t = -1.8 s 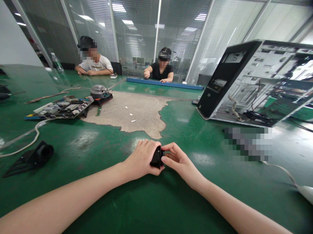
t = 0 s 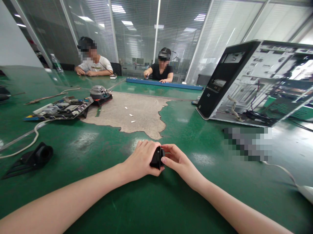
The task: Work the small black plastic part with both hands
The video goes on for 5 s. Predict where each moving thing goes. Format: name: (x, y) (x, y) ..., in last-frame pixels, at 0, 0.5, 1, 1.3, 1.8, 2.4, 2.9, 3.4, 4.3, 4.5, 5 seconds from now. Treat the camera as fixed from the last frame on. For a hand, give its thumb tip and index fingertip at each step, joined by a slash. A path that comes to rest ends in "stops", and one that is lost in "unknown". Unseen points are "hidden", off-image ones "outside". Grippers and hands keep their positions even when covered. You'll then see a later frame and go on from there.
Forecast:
right hand: (162, 157)/(162, 150) (163, 158)/(164, 152) (162, 159)/(165, 154) (161, 160)/(162, 151) (162, 159)/(163, 151) (160, 161)/(161, 152) (159, 166)/(163, 155) (161, 160)/(162, 153) (161, 159)/(161, 152) (161, 165)/(164, 155) (161, 160)/(161, 151)

